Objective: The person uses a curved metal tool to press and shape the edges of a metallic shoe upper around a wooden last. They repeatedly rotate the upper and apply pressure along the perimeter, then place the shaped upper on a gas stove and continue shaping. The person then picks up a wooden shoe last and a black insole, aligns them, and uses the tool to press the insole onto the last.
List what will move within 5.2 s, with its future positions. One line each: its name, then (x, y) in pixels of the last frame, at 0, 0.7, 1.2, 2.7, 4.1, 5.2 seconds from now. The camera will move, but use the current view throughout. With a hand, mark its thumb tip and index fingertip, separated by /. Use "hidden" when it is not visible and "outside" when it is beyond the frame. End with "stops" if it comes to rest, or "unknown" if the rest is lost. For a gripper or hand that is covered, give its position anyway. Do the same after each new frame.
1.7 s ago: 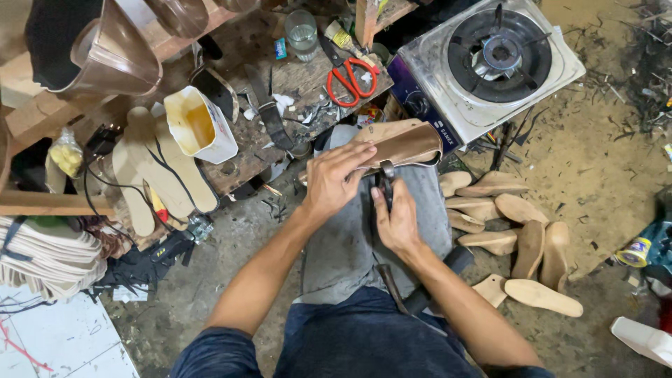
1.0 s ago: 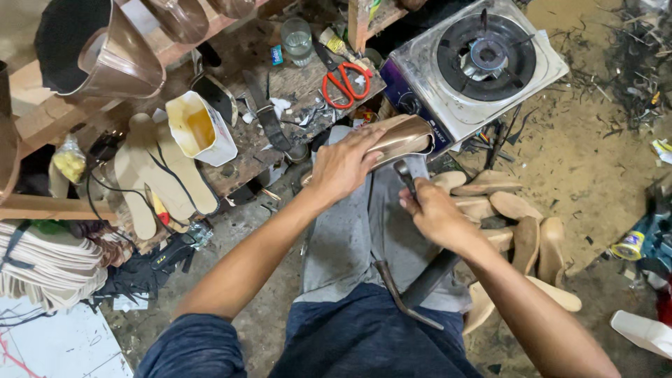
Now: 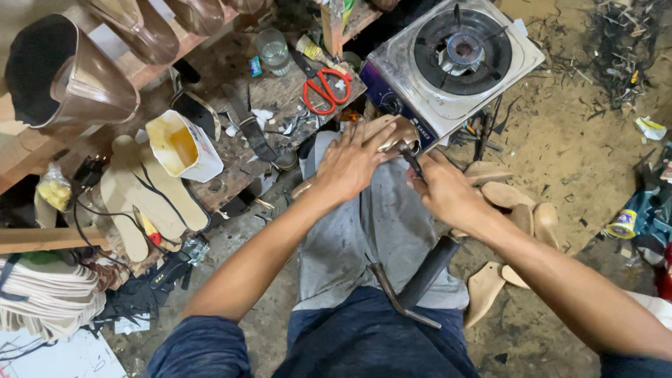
metallic bronze shoe upper on wooden last: (386, 139) (386, 134) (372, 151) (370, 147) stops
black metal lasting pliers: (414, 165) (413, 197) (385, 207) (358, 191) (361, 188) (364, 295)
cobbler's hammer with curved head and black handle: (422, 279) (422, 279) (422, 279) (422, 279) (422, 279) (436, 260)
left hand: (381, 159)/(391, 123) (389, 137)/(386, 116) (340, 199)/(344, 159) (333, 177)/(341, 151) (342, 176)/(344, 144) (351, 170)/(344, 144)
right hand: (416, 183)/(417, 173) (414, 215)/(413, 209) (371, 223)/(361, 215) (372, 210)/(373, 204) (378, 206)/(378, 197) (397, 299)/(384, 274)

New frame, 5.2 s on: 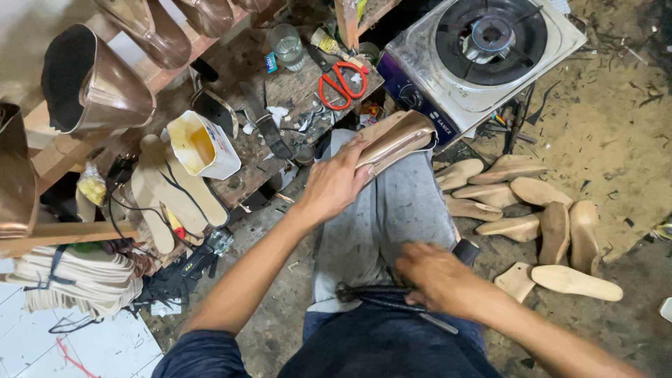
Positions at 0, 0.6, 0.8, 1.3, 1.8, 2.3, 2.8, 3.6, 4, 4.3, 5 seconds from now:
metallic bronze shoe upper on wooden last: (393, 142) (405, 165) (407, 164) (409, 159) (404, 157) (395, 172) (397, 170) (401, 163) (404, 185) (394, 173) (424, 216)
cobbler's hammer with curved head and black handle: (454, 262) (491, 254) (519, 296) (397, 219) (421, 204) (457, 187) (476, 190) (380, 227) (448, 288) (454, 285) (454, 285)
left hand: (368, 167)/(362, 140) (372, 199)/(372, 163) (374, 200)/(373, 166) (374, 198)/(376, 165) (371, 199)/(372, 169) (368, 204)/(367, 173) (368, 206)/(368, 175) (369, 205)/(369, 171) (345, 194)/(370, 176) (349, 174)/(333, 139) (387, 202)/(415, 233)
right hand: (414, 299)/(402, 273) (492, 275)/(485, 248) (496, 302)/(461, 258) (403, 221)/(411, 203) (418, 217)/(427, 206) (446, 196)/(448, 192) (464, 194)/(467, 183) (393, 239)/(402, 218) (465, 235)/(476, 218) (441, 189)/(444, 177) (434, 244)/(441, 172)

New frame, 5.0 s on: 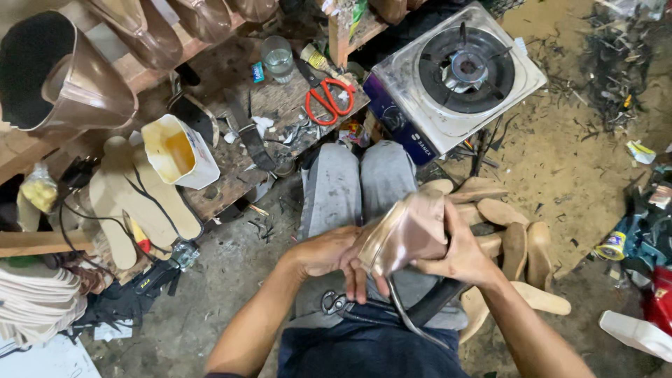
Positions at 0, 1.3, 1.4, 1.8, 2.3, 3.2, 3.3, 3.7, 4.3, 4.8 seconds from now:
metallic bronze shoe upper on wooden last: (404, 233) (506, 50) (500, 68) (501, 54) (513, 51) (409, 176) (388, 190) (372, 135) (368, 143) (375, 224)
left hand: (369, 218)/(395, 250) (341, 215)/(349, 204) (341, 214)/(350, 203) (342, 213)/(350, 203) (342, 213)/(350, 203) (385, 166)/(360, 123) (389, 165)/(363, 123) (377, 159)/(367, 102) (371, 162)/(356, 119) (383, 237)/(348, 181)
right hand: (413, 261)/(420, 191) (492, 82)/(533, 62) (492, 66)/(495, 71) (511, 106)/(543, 44) (495, 77)/(538, 60) (443, 209)/(392, 189) (418, 215)/(383, 185) (377, 158)/(387, 103) (375, 160)/(378, 117) (362, 318)/(360, 289)

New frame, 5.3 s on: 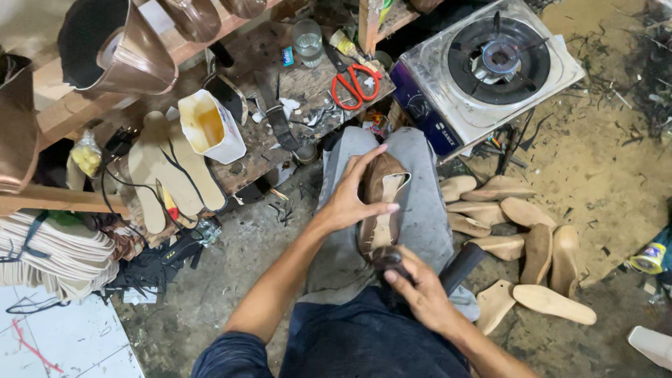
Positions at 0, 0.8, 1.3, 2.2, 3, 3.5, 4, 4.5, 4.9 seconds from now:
metallic bronze shoe upper on wooden last: (382, 208) (384, 216) (386, 217) (393, 223) (392, 225) (391, 229) (391, 227) (387, 227) (384, 223)
black metal lasting pliers: (393, 273) (438, 212) (422, 194) (423, 189) (424, 187) (425, 196) (434, 198) (440, 202) (426, 195)
left hand: (393, 209)/(382, 148) (393, 149)/(403, 172) (395, 146)/(397, 166) (404, 148)/(400, 169) (402, 150)/(403, 168) (402, 154)/(402, 174) (402, 155)/(403, 175) (396, 153)/(398, 173) (393, 148)/(397, 169)
right hand: (389, 274)/(381, 265) (418, 227)/(437, 232) (424, 214)/(436, 202) (450, 207)/(448, 200) (461, 211)/(451, 197) (447, 217)/(446, 207) (440, 218)/(455, 208) (435, 219)/(443, 214) (419, 210)/(441, 206)

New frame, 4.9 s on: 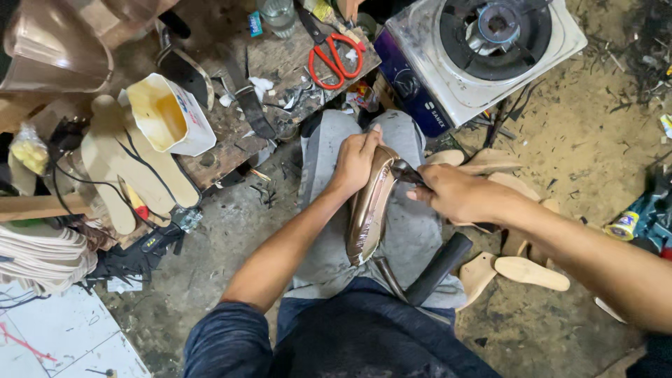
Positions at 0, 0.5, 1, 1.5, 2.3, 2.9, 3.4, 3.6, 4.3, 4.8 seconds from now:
metallic bronze shoe upper on wooden last: (371, 206) (356, 153) (348, 153) (330, 175) (330, 182) (327, 184) (316, 173) (338, 148) (390, 146) (381, 144)
black metal lasting pliers: (414, 177) (391, 189) (377, 188) (354, 214) (339, 215) (336, 220) (326, 265) (338, 278) stops
cobbler's hammer with curved head and black handle: (432, 275) (432, 275) (432, 275) (432, 275) (432, 275) (432, 275) (432, 275) (422, 283) (559, 251) (395, 173)
left hand: (379, 127)/(383, 148) (337, 84)/(369, 122) (322, 95)/(346, 132) (284, 126)/(310, 157) (279, 137)/(301, 171) (275, 146)/(295, 176) (240, 129)/(261, 154) (240, 104)/(257, 123) (308, 103)/(324, 119) (303, 108)/(321, 121)
right hand: (406, 194)/(428, 188) (415, 201)/(413, 187) (391, 201)/(403, 190) (358, 221)/(371, 205) (346, 230)/(363, 220) (338, 230)/(354, 219) (330, 275)/(339, 260) (416, 275)/(408, 248) (506, 268)/(515, 216) (378, 168)/(385, 174)

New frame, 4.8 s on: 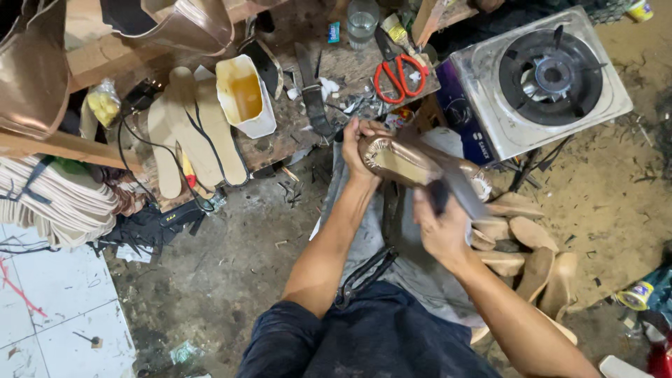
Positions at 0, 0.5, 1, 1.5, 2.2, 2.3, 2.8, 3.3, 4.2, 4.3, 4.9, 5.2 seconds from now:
metallic bronze shoe upper on wooden last: (418, 166) (424, 171) (425, 169) (408, 159) (391, 184) (388, 187) (390, 191) (387, 192) stops
cobbler's hammer with curved head and black handle: (443, 189) (450, 217) (402, 199) (466, 168) (530, 205) (630, 266) (559, 267) (451, 206) (522, 251) (469, 213) (463, 211) (445, 215)
left hand: (351, 118)/(365, 134) (350, 120)/(367, 134) (353, 117)/(369, 129) (334, 115)/(360, 115) (431, 185)/(429, 148) (426, 187)/(423, 158) (425, 187)/(420, 157) (423, 183)/(421, 148) (423, 187)/(416, 155) (422, 185)/(418, 151) (425, 189)/(425, 154) (420, 189)/(422, 150)
right hand: (419, 184)/(423, 192) (427, 213)/(433, 205) (415, 207)/(419, 186) (440, 173)/(446, 157) (492, 210)/(490, 209) (562, 268)/(540, 236) (494, 242)/(500, 226) (436, 221)/(455, 200) (476, 230)/(477, 223) (451, 215)/(458, 213) (445, 217)/(464, 210) (430, 217)/(443, 210)

